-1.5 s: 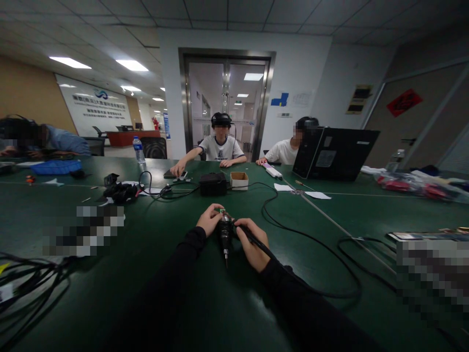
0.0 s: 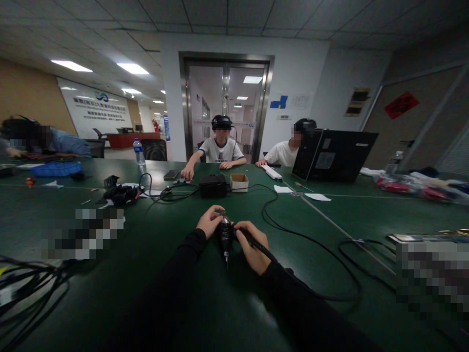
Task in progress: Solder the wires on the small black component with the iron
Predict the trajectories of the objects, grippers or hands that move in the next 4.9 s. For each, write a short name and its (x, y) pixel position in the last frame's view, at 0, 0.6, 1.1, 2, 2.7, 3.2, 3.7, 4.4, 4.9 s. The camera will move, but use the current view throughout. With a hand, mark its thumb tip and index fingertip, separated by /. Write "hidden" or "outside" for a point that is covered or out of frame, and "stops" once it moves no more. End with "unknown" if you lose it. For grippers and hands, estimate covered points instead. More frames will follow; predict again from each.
black cylindrical component with metal tip: (226, 236) (226, 235) (226, 235) (227, 240) (216, 240) (140, 240) (118, 244) (112, 249) hidden
black corded soldering iron: (248, 235) (250, 235) (249, 233) (256, 227) (257, 228) (254, 229) stops
left hand: (223, 218)/(224, 211) (223, 217)/(223, 211) (223, 217)/(223, 212) (222, 217)/(223, 217) (219, 246)/(218, 223) (144, 243)/(145, 223) (121, 247)/(122, 230) (107, 259)/(116, 234) unknown
right hand: (239, 231)/(235, 230) (240, 230)/(237, 228) (240, 230)/(236, 229) (251, 223)/(248, 224) (249, 223)/(247, 222) (246, 224)/(244, 224) stops

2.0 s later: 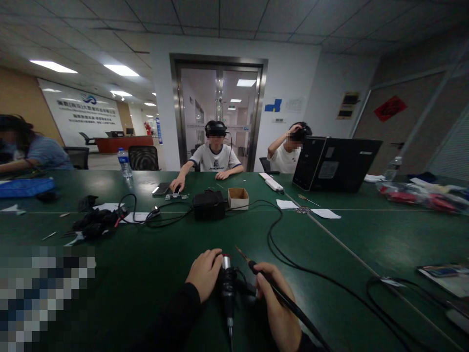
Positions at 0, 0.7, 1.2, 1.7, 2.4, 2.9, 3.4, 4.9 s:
black cylindrical component with metal tip: (228, 287) (215, 296) (110, 302) (79, 312) (67, 323) hidden hidden (221, 288)
black corded soldering iron: (267, 279) (268, 281) (266, 286) stops
left hand: (221, 255)/(222, 251) (219, 308)/(217, 268) (115, 309)/(120, 272) (81, 318)/(87, 286) (54, 346)/(76, 296) unknown
right hand: (259, 273)/(255, 270) (258, 275)/(254, 269) (254, 280)/(251, 275) stops

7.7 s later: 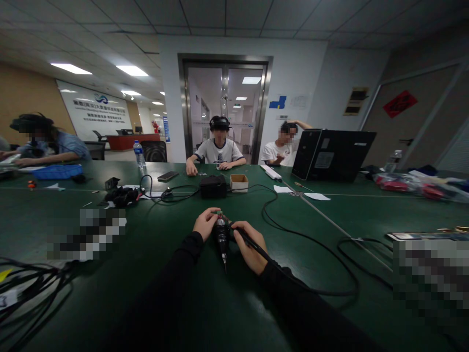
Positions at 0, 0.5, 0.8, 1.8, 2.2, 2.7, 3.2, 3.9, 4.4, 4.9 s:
black cylindrical component with metal tip: (223, 234) (223, 234) (223, 234) (223, 234) (222, 237) (222, 239) (215, 236) (167, 260) (119, 283) (223, 238)
black corded soldering iron: (244, 235) (244, 235) (244, 235) (245, 234) (247, 231) (253, 228) stops
left hand: (219, 216)/(220, 211) (220, 215)/(220, 211) (220, 215)/(220, 211) (220, 215)/(220, 211) (218, 217)/(219, 216) (224, 225)/(218, 218) (217, 246)/(214, 223) unknown
right hand: (236, 232)/(232, 229) (235, 232)/(231, 229) (236, 232)/(231, 229) (236, 232)/(232, 229) (239, 229)/(236, 227) (245, 224)/(242, 223) stops

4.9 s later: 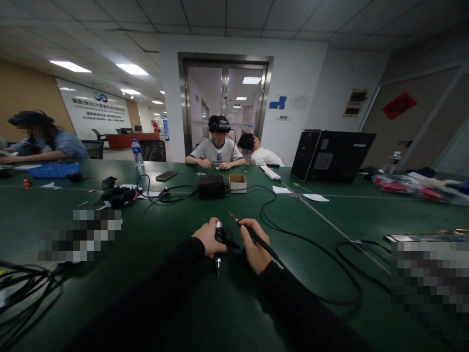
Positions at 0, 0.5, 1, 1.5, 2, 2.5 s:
black corded soldering iron: (251, 231) (249, 231) (248, 231) (242, 235) stops
left hand: (225, 250)/(221, 225) (220, 215)/(215, 217) (220, 219)/(221, 217) (218, 219)/(218, 214) stops
right hand: (242, 228)/(240, 225) (241, 227)/(238, 226) (240, 228)/(236, 227) (234, 233)/(230, 232) stops

